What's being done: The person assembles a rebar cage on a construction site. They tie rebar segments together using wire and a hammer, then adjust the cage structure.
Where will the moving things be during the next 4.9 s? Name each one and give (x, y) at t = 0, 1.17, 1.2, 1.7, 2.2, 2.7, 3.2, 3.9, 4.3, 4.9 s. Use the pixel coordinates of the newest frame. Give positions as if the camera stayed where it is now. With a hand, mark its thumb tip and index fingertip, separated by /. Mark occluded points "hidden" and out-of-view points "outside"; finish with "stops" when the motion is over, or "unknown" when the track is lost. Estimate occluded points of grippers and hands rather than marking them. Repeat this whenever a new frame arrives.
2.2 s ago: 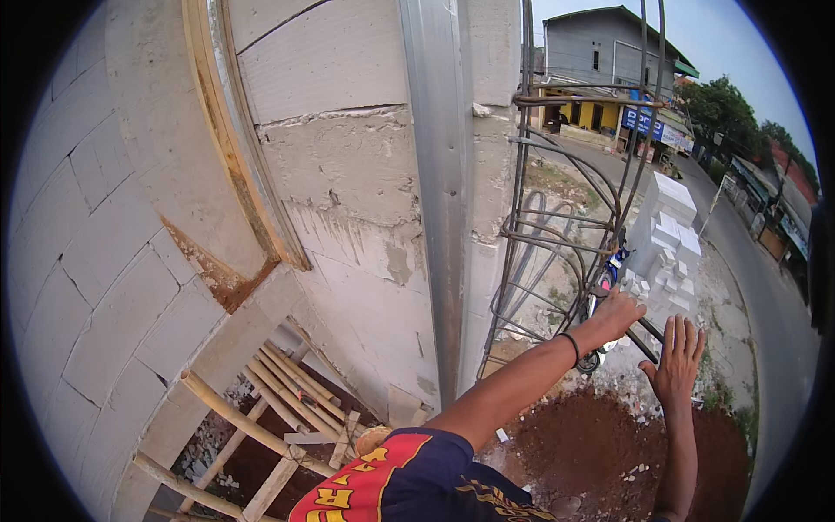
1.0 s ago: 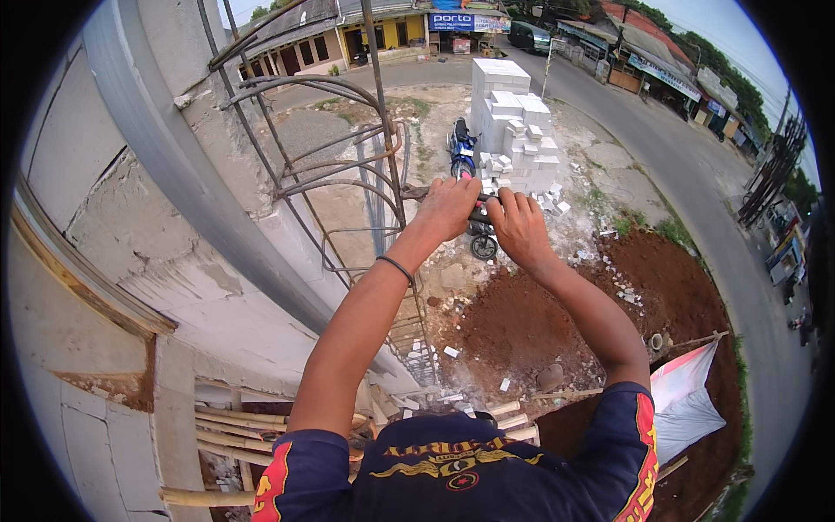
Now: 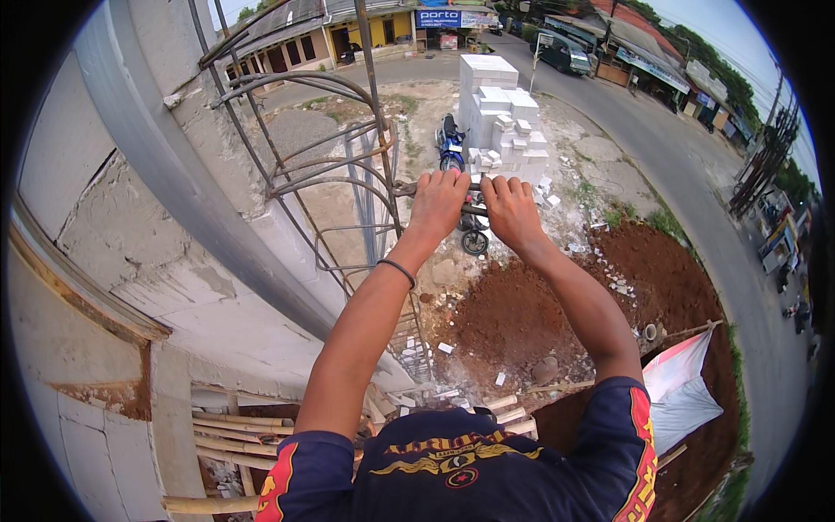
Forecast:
steel pincers with dark handles: (444, 193) (444, 193) (444, 193) (445, 199) (442, 186) (444, 189) (449, 187) (448, 194) (463, 198) (397, 324)
left hand: (453, 196)/(464, 181) (459, 201)/(466, 187) (459, 205)/(466, 188) (461, 206)/(475, 188) (459, 194)/(463, 175) (455, 185)/(462, 173) (457, 194)/(466, 173) (446, 189)/(454, 177) (452, 200)/(466, 182) (372, 313)/(386, 307)
right hand: (495, 198)/(490, 185) (486, 222)/(497, 185) (486, 220)/(499, 187) (476, 230)/(489, 227) (491, 181)/(496, 176) (484, 213)/(494, 185) (484, 195)/(491, 188) (469, 211)/(481, 212) (480, 200)/(484, 193) (398, 352)/(392, 345)

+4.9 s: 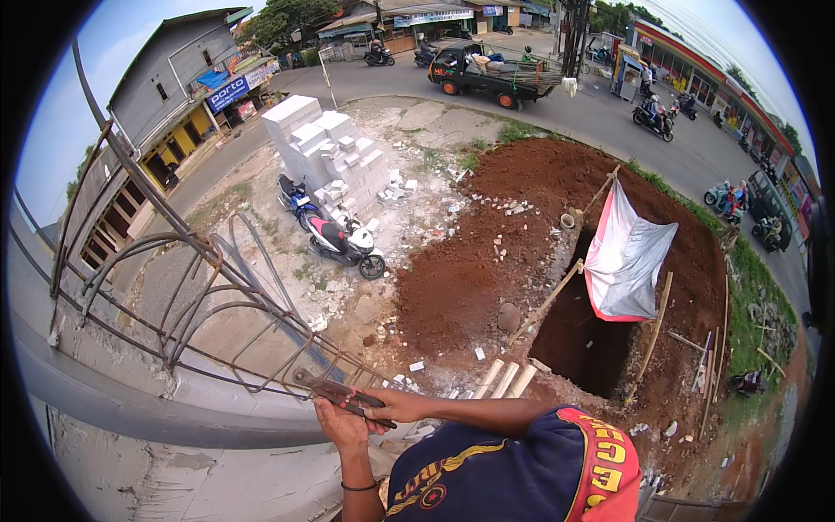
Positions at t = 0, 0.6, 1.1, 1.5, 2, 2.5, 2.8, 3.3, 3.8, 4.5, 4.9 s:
steel pincers with dark handles: (339, 394) (326, 418) (332, 419) (333, 420) (310, 351) (290, 365) (306, 374) (310, 362) stops
thin tie wire: hidden (322, 428) (315, 430) (300, 435) (306, 439) (313, 444) (317, 447) (333, 407) (324, 405) (315, 398) (307, 392)
left hand: (318, 398)/(326, 384) (328, 426)/(326, 427) (324, 428)/(325, 429) (303, 432)/(308, 431) (328, 445)/(331, 444) (320, 462)/(327, 458) (313, 444)/(320, 439) (306, 411)/(314, 401) (271, 395)/(279, 389) (268, 386)/(264, 368) (240, 369)/(248, 366)
right hand: (364, 411)/(357, 409) (364, 433)/(366, 433) (366, 435)/(358, 430) (368, 433)/(357, 426) (329, 384)/(320, 374) (308, 383)/(312, 378) (333, 395)/(330, 383) (351, 398)/(349, 408) (364, 419)/(354, 423) (358, 405)/(352, 409) (351, 388)/(344, 393)

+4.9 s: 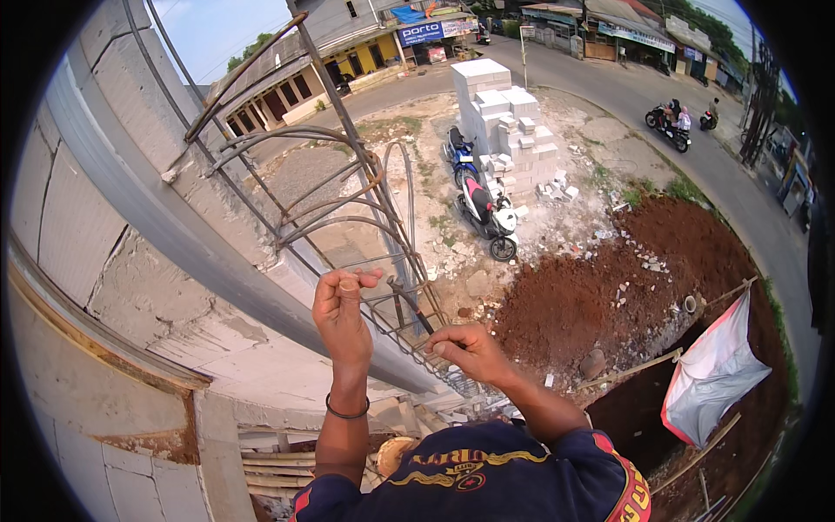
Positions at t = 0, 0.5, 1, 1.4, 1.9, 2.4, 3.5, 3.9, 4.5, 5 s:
thin tie wire: (395, 330) (436, 206) (426, 178) (431, 174) (407, 193) (423, 255) (409, 271) (409, 275) stops
left hand: (348, 279)/(357, 280) (355, 167)/(343, 158) (370, 160)/(366, 158) (351, 144)/(363, 153) (334, 142)/(348, 168) (319, 144)/(331, 174) (317, 141)/(341, 176) (305, 147)/(321, 185) (266, 174)/(287, 208) (284, 159)/(306, 195)
right hand: (435, 348)/(426, 348) (470, 226)/(462, 210) (461, 194)/(453, 179) (461, 205)/(453, 199) (433, 229)/(430, 232) (416, 302)/(424, 279) (419, 323)/(418, 287) (421, 323)/(419, 294) stops

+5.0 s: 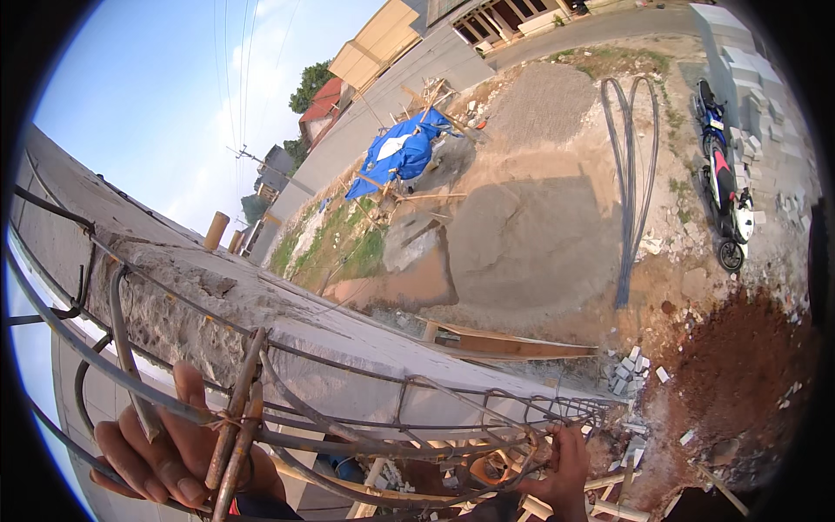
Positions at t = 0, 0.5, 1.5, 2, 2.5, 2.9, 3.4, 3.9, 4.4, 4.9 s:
thin tie wire: (557, 390) (512, 437) outside hidden hidden hidden hidden hidden (62, 296) (78, 265)
left hand: (93, 447)/(150, 467) (101, 457)/(181, 459) outside (95, 390)/(98, 372) (97, 330)/(116, 375) (83, 333)/(137, 442) (107, 409)/(167, 431) (118, 421)/(196, 447) (62, 310)/(57, 300) (52, 223)/(63, 227)
right hand: (503, 481)/(551, 430) (513, 464)/(557, 415) outside unknown

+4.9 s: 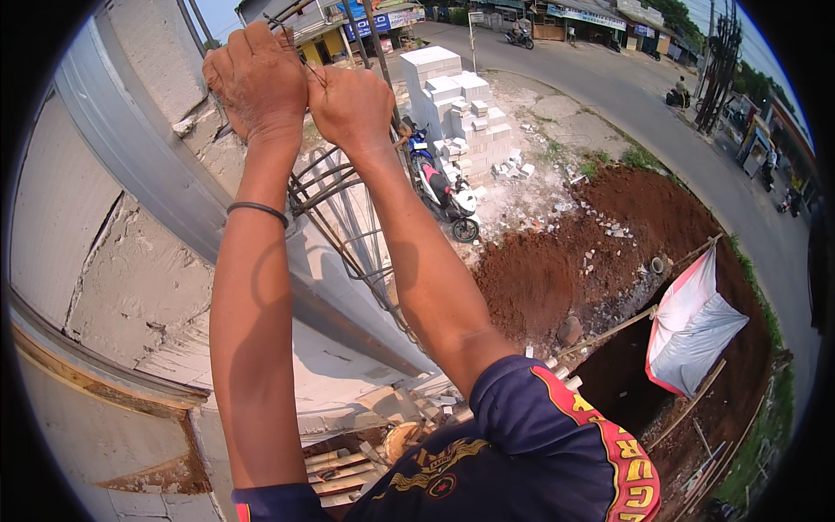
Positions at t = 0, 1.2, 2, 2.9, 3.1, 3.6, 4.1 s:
thin tie wire: (303, 63) (304, 61) (436, 59) (380, 94) (383, 95) (396, 100) (365, 102)
left hand: (284, 33)/(265, 40) (272, 30)/(264, 37) (384, 89)/(380, 93) (348, 112)/(346, 116) (359, 111)/(365, 124) (376, 80)/(388, 102) (332, 125)/(330, 140)
right hand: (309, 71)/(317, 86) (315, 75)/(323, 90) (467, 92)/(476, 103) (404, 84)/(403, 80) (407, 84)/(399, 83) (412, 110)/(397, 104) (389, 81)/(390, 80)

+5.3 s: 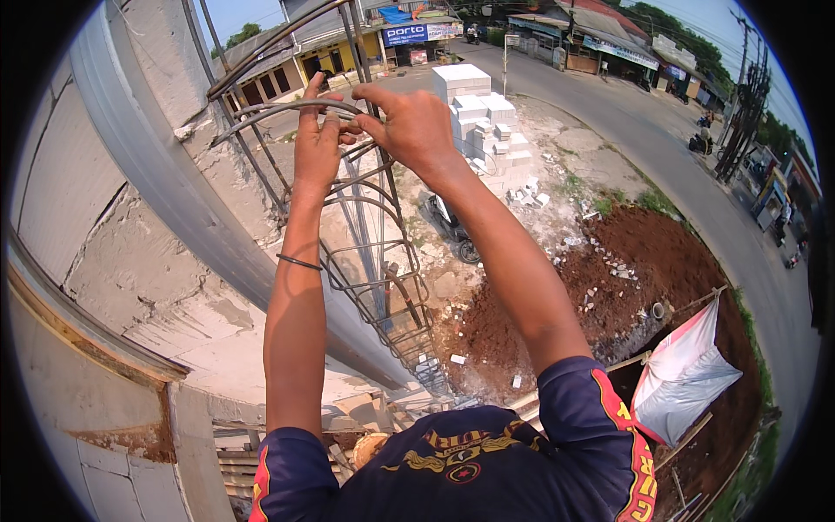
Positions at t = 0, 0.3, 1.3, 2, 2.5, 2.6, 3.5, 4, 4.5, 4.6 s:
steel pincers with dark handles: (401, 288) (401, 288) (401, 288) (401, 288) (401, 288) (401, 288) (404, 291) (419, 214) (430, 152) (431, 149)
thin tie wire: (352, 111) (354, 115) (379, 125) (367, 161) (369, 134) (366, 136) (390, 128) stops
left hand: (334, 116)/(339, 87) (348, 118)/(352, 108) (379, 132)/(370, 140) (365, 128)/(377, 135) (360, 133)/(367, 138) (354, 123)/(360, 131) (415, 296)/(396, 272) (407, 227)/(411, 202) (438, 131)/(465, 147) (439, 127)/(458, 149)
right hand: (357, 121)/(358, 96) (362, 120)/(360, 105) (392, 115)/(384, 119) (371, 179)/(377, 165) (398, 133)/(399, 129) (397, 142)/(401, 140) (409, 306)/(409, 301) (443, 251)/(447, 237) (460, 190)/(472, 187) (461, 187)/(471, 181)

